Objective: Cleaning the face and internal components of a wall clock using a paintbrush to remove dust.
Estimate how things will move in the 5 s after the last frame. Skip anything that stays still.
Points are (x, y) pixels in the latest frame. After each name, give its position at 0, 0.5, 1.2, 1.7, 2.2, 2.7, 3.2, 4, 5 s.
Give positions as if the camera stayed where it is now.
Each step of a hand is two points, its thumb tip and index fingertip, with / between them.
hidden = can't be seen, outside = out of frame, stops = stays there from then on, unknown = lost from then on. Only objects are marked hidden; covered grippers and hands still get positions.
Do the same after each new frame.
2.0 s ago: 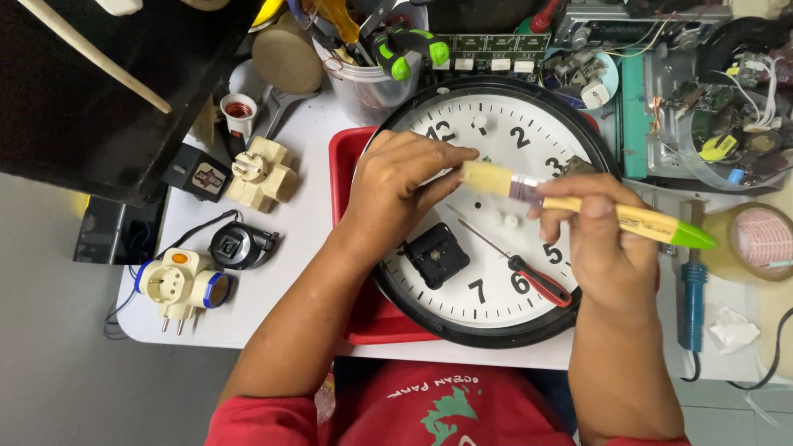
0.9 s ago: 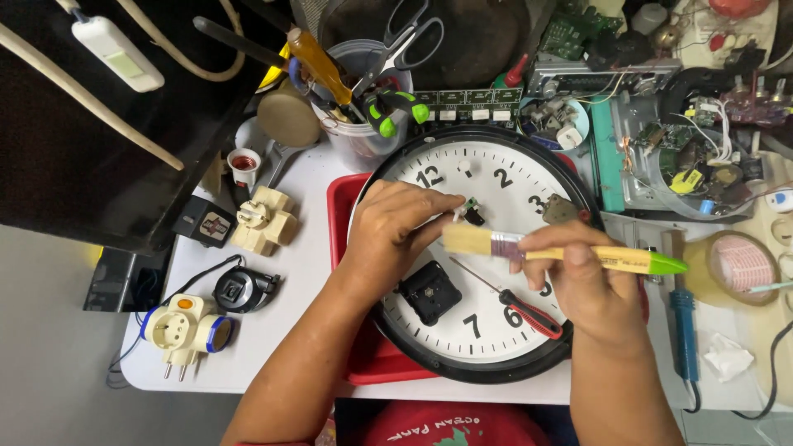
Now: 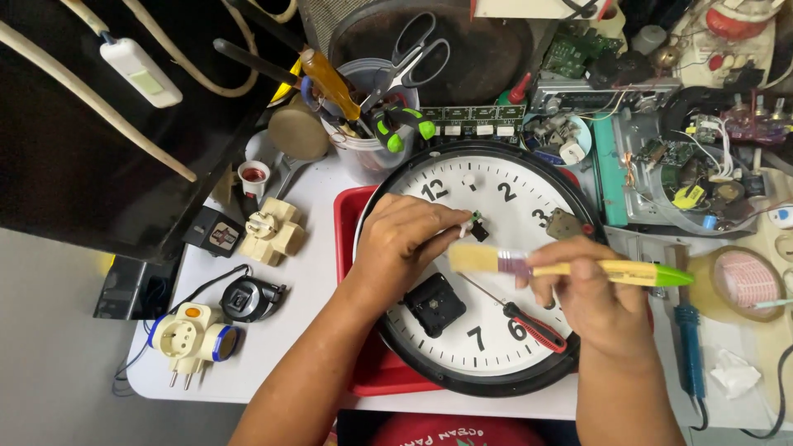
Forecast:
wooden paintbrush with green tip: (570, 268) (583, 234) (507, 245) (526, 239) (529, 241) (614, 225) (579, 204) (577, 216) (497, 220)
small white plastic gear: (466, 227) (467, 231) (477, 245) (474, 239) (471, 242) (462, 227) (462, 230) (460, 229) (465, 244)
left hand: (463, 230)/(468, 216) (465, 232)/(472, 220) (479, 249)/(484, 233) (480, 244)/(485, 228) (475, 253)/(478, 227) (462, 245)/(466, 225) (464, 247)/(466, 229) (459, 243)/(468, 226) (464, 254)/(477, 241)
right hand: (581, 264)/(533, 264) (574, 225)/(554, 208) (488, 252)/(482, 249) (498, 250)/(493, 238) (516, 257)/(500, 228) (585, 230)/(562, 213) (549, 197)/(531, 201) (540, 209)/(522, 215) (473, 244)/(459, 231)

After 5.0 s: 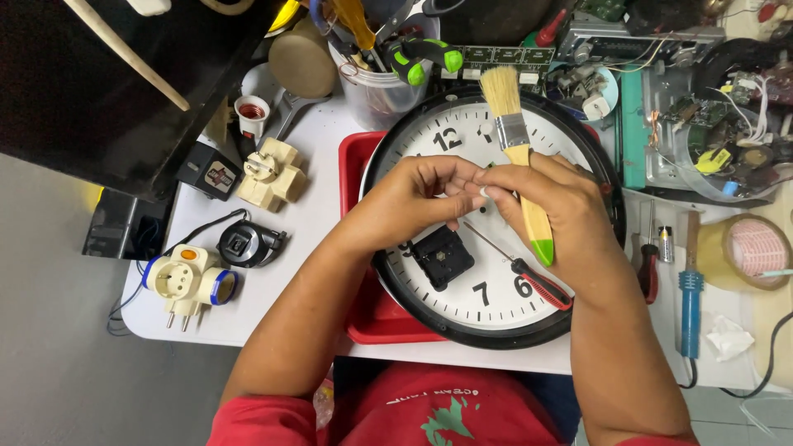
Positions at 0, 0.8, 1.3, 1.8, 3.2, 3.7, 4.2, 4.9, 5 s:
wooden paintbrush with green tip: (522, 166) (516, 161) (582, 151) (637, 171) (620, 179) (630, 179) (623, 181) (628, 173) (626, 180)
small white plastic gear: (483, 191) (483, 183) (485, 172) (484, 171) hidden (487, 177) stops
left hand: (482, 202)/(495, 189) (487, 198)/(491, 179) (483, 188)/(484, 171) (482, 192)/(485, 169) (486, 198)/(488, 177) (483, 192)/(491, 174) (485, 193)/(489, 176) stops
right hand: (492, 192)/(479, 175) (486, 181)/(489, 180) (566, 166)/(568, 127) (628, 170)/(589, 168) (599, 179)/(567, 171) (602, 179)/(573, 174) (590, 178)/(566, 173) (600, 168)/(574, 159) (599, 177)/(572, 171)

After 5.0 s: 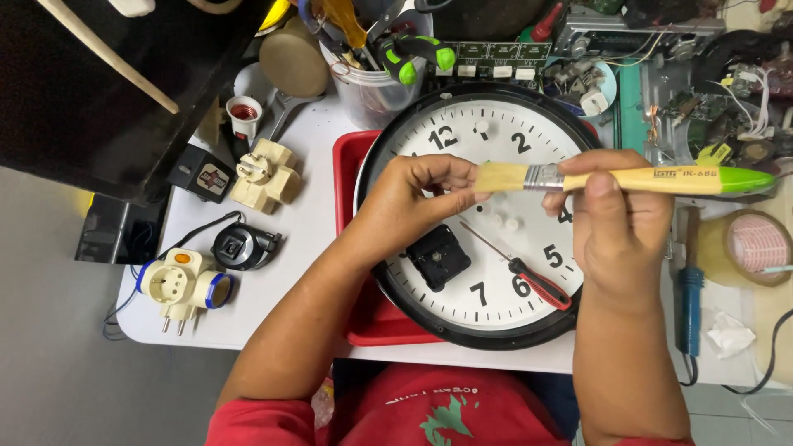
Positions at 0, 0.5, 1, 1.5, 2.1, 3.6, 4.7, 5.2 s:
wooden paintbrush with green tip: (623, 180) (650, 170) (625, 181) (622, 180) (546, 173) (523, 178) (641, 176) (622, 181)
small white plastic gear: (485, 178) (487, 178) (486, 175) (487, 175) (494, 193) (492, 197) (478, 162) (482, 166)
left hand: (484, 201)/(488, 181) (483, 196)/(492, 178) (479, 193)/(493, 172) (480, 192)/(490, 173) (490, 208)/(500, 187) (491, 208)/(498, 190) (478, 180)/(479, 156) (475, 182)/(482, 161)
right hand: (595, 177)/(569, 171) (630, 161)/(600, 163) (600, 180)/(571, 177) (597, 177)/(569, 176) (529, 188)/(509, 176) (498, 189)/(496, 194) (623, 178)/(583, 161) (596, 183)/(559, 168)

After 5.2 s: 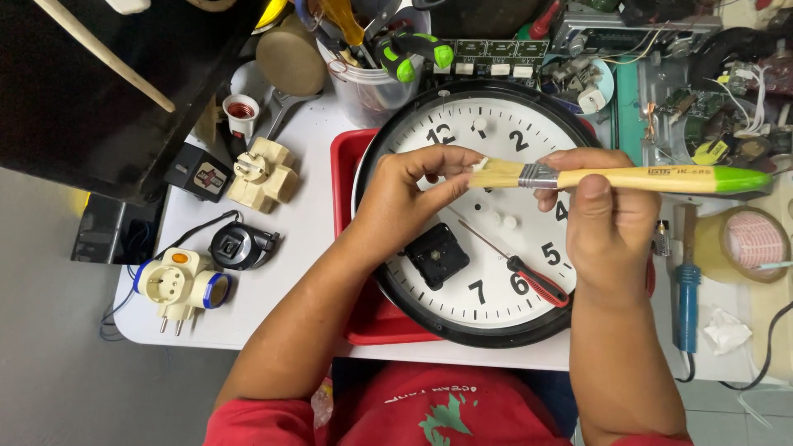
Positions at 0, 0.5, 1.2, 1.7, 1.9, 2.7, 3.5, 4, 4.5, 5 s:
wooden paintbrush with green tip: (619, 178) (613, 172) (614, 177) (646, 170) (624, 175) (614, 180) (619, 176) (615, 186) (646, 171) (621, 178)
left hand: (473, 180)/(480, 159) (480, 185)/(482, 165) (478, 186)/(480, 166) (482, 187)/(483, 166) (478, 186)/(481, 166) (478, 190)/(476, 171) (482, 197)/(480, 173) (479, 197)/(476, 175) (482, 190)/(484, 167) (476, 185)/(484, 166)
right hand: (594, 181)/(557, 166) (583, 171)/(557, 153) (594, 178)/(557, 163) (628, 165)/(584, 163) (600, 173)/(566, 169) (586, 178)/(553, 169) (591, 172)/(561, 159) (593, 187)/(558, 174) (639, 167)/(591, 169) (594, 175)/(564, 164)

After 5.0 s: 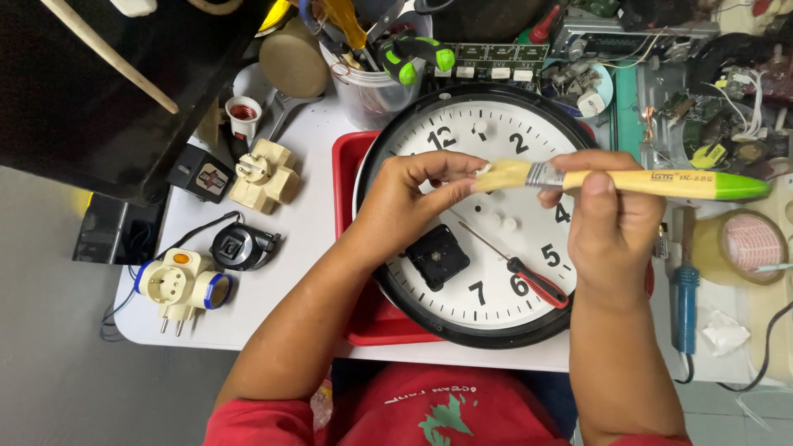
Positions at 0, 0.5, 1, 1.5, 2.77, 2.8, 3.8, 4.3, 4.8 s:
wooden paintbrush with green tip: (621, 180) (617, 177) (619, 186) (621, 172) (644, 174) (644, 174) (640, 174) (639, 173) (627, 181)
right hand: (595, 177)/(565, 165) (594, 176)/(560, 167) (601, 186)/(563, 178) (598, 171)/(565, 158) (620, 166)/(587, 167) (620, 165)/(587, 167) (615, 165)/(576, 170) (612, 164)/(576, 170) (604, 175)/(574, 176)

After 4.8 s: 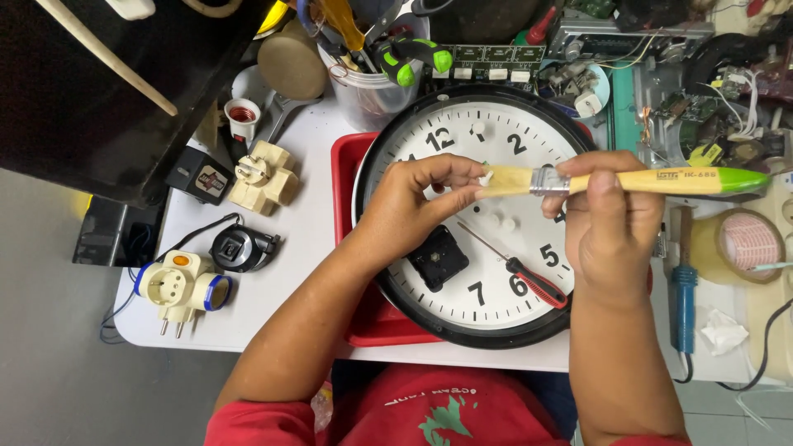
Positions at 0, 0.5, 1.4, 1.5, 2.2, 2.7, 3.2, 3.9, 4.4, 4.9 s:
wooden paintbrush with green tip: (623, 181) (618, 185) (603, 198) (601, 194) (595, 200) (593, 194) (594, 196) (631, 179) (611, 192) (668, 252)
small white plastic gear: (486, 177) (484, 175) (483, 171) (483, 170) hidden hidden hidden (484, 178) (478, 172) (479, 196)
right hand: (601, 175)/(571, 175) (594, 181)/(559, 182) (572, 197)/(540, 187) (572, 191)/(540, 184) (566, 195)/(533, 188) (567, 185)/(537, 175) (564, 189)/(535, 177) (614, 168)/(590, 154) (610, 179)/(578, 162) (658, 262)/(646, 229)

